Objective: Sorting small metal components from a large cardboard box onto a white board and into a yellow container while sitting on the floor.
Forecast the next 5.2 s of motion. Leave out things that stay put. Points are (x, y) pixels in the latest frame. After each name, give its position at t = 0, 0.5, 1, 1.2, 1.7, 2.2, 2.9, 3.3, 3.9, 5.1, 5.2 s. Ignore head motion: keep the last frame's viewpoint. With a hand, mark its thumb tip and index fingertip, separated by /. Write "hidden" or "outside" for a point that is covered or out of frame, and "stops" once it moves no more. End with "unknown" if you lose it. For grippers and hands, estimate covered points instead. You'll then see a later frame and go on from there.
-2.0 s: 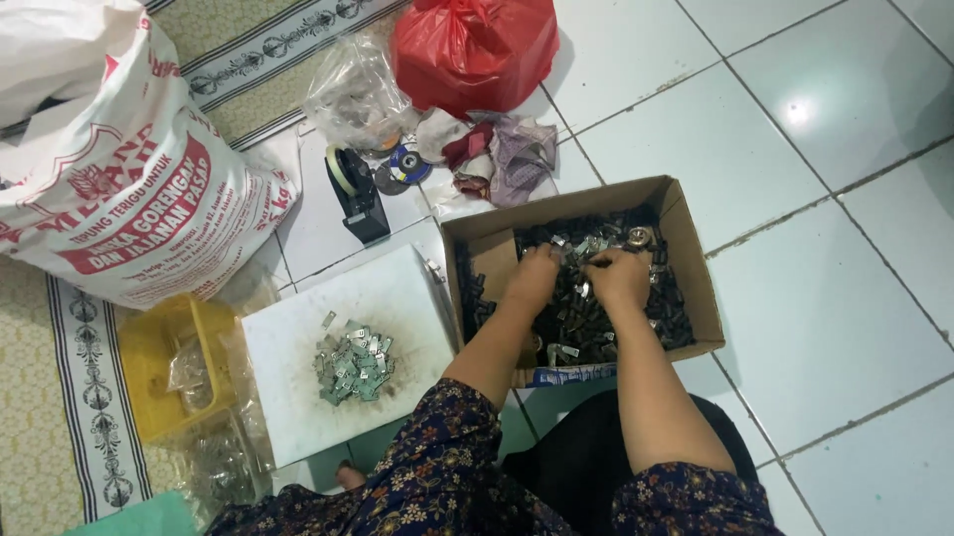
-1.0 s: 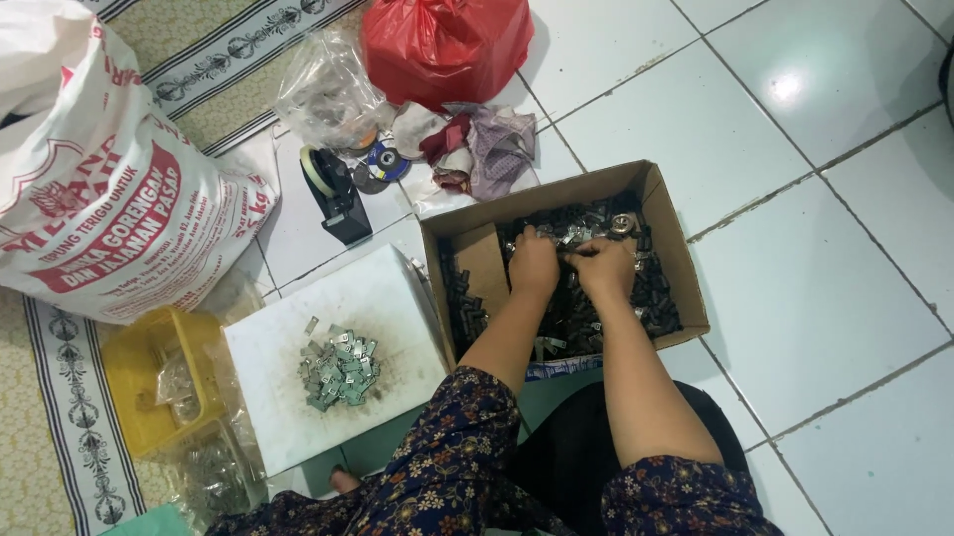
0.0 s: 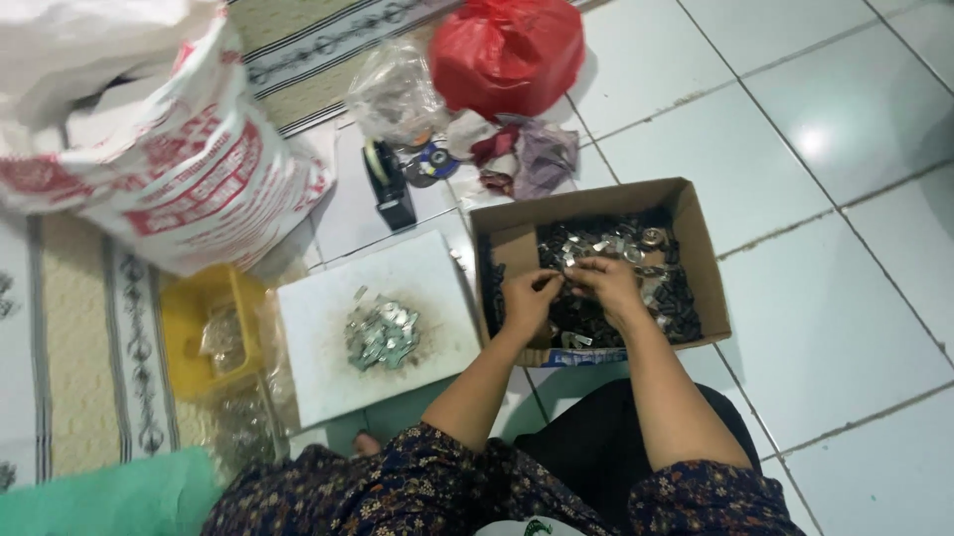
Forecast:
small bunch of metal pieces: (565, 272) (429, 351) (397, 327) (396, 328) (374, 329) hidden hidden hidden hidden hidden hidden
left hand: (559, 279)/(558, 274) (421, 364)/(421, 354) (391, 339)/(393, 332) (388, 337)/(390, 330) (364, 343)/(362, 331) (336, 347)/(332, 333) (339, 345)/(331, 331) (373, 348)/(371, 331) (606, 305)/(611, 291) (594, 285)/(599, 278) (594, 282)/(598, 273)
right hand: (567, 273)/(573, 264) (432, 350)/(436, 332) (398, 333)/(406, 318) (398, 333)/(407, 317) (391, 325)/(383, 310) (405, 333)/(391, 319) (359, 328)/(360, 319) (553, 296)/(554, 281) (645, 286)/(653, 289) (626, 282)/(633, 285) (627, 282)/(634, 287)

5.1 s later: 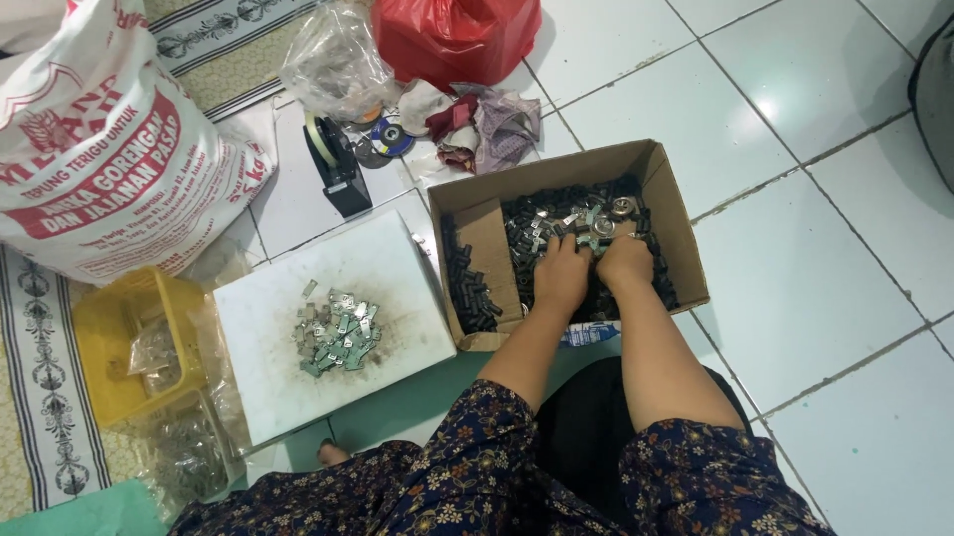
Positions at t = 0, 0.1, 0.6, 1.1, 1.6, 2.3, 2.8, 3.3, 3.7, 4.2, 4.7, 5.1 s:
small bunch of metal pieces: hidden hidden hidden hidden hidden hidden (567, 247) (560, 250) (496, 275) (341, 347) (326, 325) hidden
left hand: (578, 265)/(583, 257) (578, 262)/(582, 252) (587, 265)/(581, 252) (578, 256)/(579, 254) (582, 259)/(576, 256) (545, 251)/(547, 239) (553, 259)/(556, 244) (559, 262)/(549, 249) (499, 289)/(489, 273) (349, 360)/(333, 345) (317, 342)/(313, 322) (319, 341)/(311, 320)
right hand: (612, 260)/(618, 262) (613, 260)/(619, 264) (612, 262)/(620, 267) (619, 265)/(634, 262) (611, 266)/(626, 262) (600, 272)/(610, 271) (572, 254)/(579, 243) (566, 249)/(568, 237) (505, 273)/(507, 260) (354, 350)/(351, 331) (349, 329)/(333, 313) (397, 328)/(386, 306)

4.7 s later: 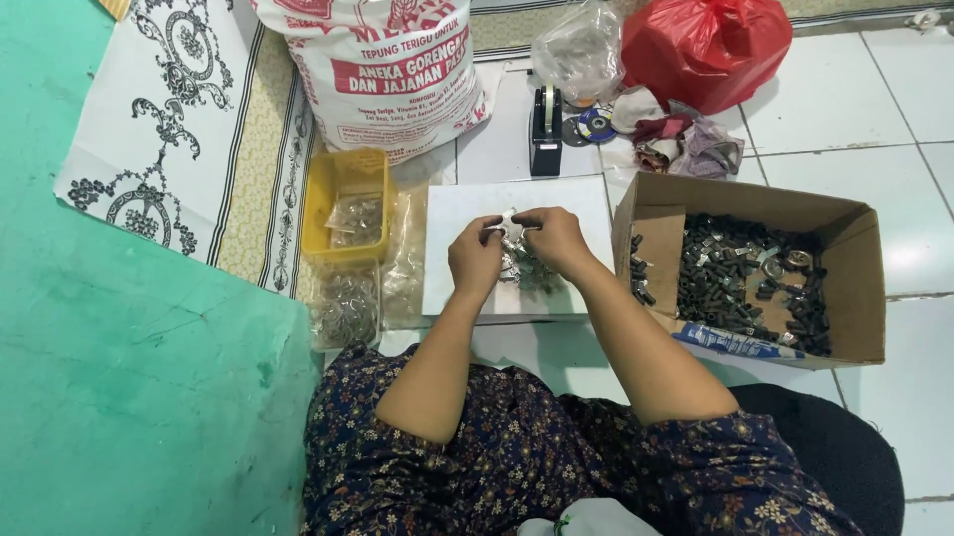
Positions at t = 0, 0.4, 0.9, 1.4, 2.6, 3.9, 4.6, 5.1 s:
small bunch of metal pieces: hidden hidden hidden hidden hidden (699, 235) (701, 259) (697, 267)
left hand: (498, 235)/(500, 220) (513, 229)/(513, 211) (679, 243)/(681, 231) (679, 253)/(681, 247) (681, 255)/(680, 239) (688, 237)/(689, 229) (696, 255)/(691, 255) (694, 263)/(689, 266)
right hand: (528, 236)/(517, 220) (568, 251)/(563, 232) (727, 253)/(731, 239) (706, 247)/(698, 235) (697, 253)/(690, 236) (713, 238)/(711, 234) (713, 256)/(713, 257) (705, 257)/(712, 264)

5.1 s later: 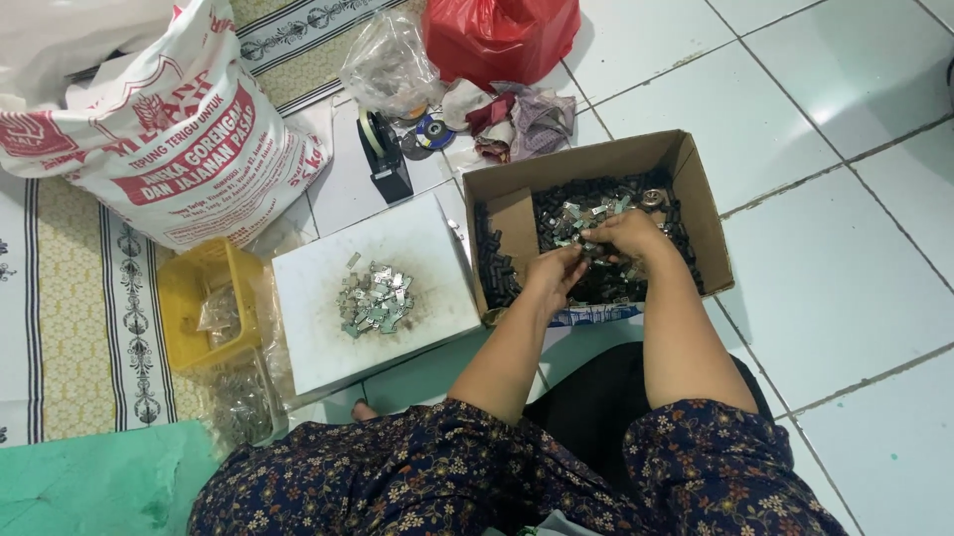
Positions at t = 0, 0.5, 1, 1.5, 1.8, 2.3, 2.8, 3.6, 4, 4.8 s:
small bunch of metal pieces: (584, 247) (567, 234) (558, 238) (544, 248) (540, 249) (544, 247) (513, 262) (397, 294) (387, 291) hidden
left hand: (578, 245)/(578, 247) (552, 244)/(550, 235) (559, 245)/(551, 238) (542, 255)/(533, 251) (541, 253)/(533, 249) (544, 255)/(536, 252) (512, 272)/(503, 266) (396, 310)/(388, 300) (370, 307)/(367, 291) (382, 325)/(380, 311)
right hand: (586, 236)/(598, 238) (584, 235)/(586, 230) (567, 238)/(571, 231) (584, 233)/(586, 231) (583, 217)/(595, 226) (587, 227)/(598, 214) (527, 258)/(531, 232) (399, 300)/(402, 284) (412, 289)/(405, 273) (393, 314)/(386, 303)

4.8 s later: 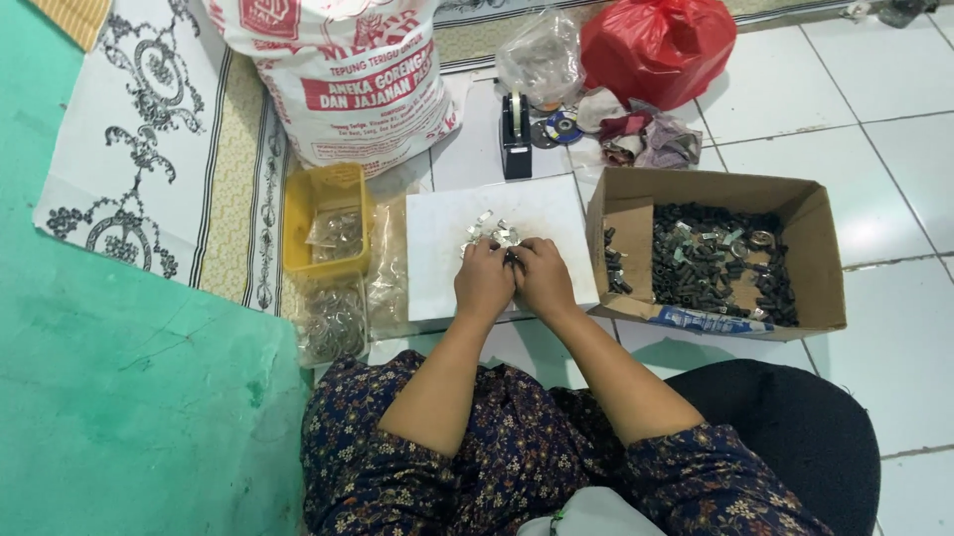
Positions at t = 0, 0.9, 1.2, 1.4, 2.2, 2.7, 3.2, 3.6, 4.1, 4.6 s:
left hand: (507, 268)/(505, 256) (658, 266)/(659, 258) (659, 264)/(655, 259) (658, 267)/(652, 258) (653, 272)/(658, 259) (653, 268)/(653, 265) (658, 269)/(655, 266) (659, 266)/(654, 265) (652, 258)/(656, 244) (658, 256)/(657, 239)
right hand: (514, 264)/(510, 253) (707, 265)/(710, 256) (671, 281)/(669, 275) (673, 274)/(669, 272) (677, 258)/(673, 230) (685, 261)/(682, 250) (680, 260)/(680, 250) (671, 259)/(671, 250) (675, 262)/(680, 258) (684, 261)/(686, 250)

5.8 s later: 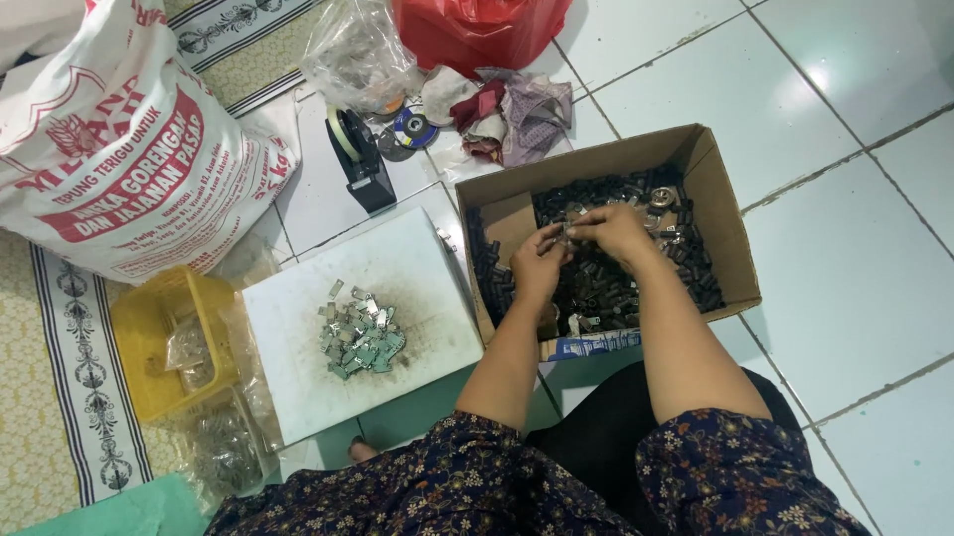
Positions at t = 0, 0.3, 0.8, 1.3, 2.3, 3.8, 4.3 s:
small bunch of metal pieces: (568, 231) (569, 236) (565, 235) (563, 229) (380, 345) hidden hidden
left hand: (563, 243)/(560, 226) (569, 240)/(562, 227) (565, 241)/(559, 224) (561, 235)/(552, 219) (382, 355)/(368, 338) (586, 320)/(589, 308) (572, 293)/(573, 284)
right hand: (573, 234)/(579, 227) (576, 239)/(582, 224) (607, 228)/(608, 221) (577, 234)/(584, 225) (389, 354)/(391, 336) (617, 315)/(609, 297) (637, 259)/(632, 247)

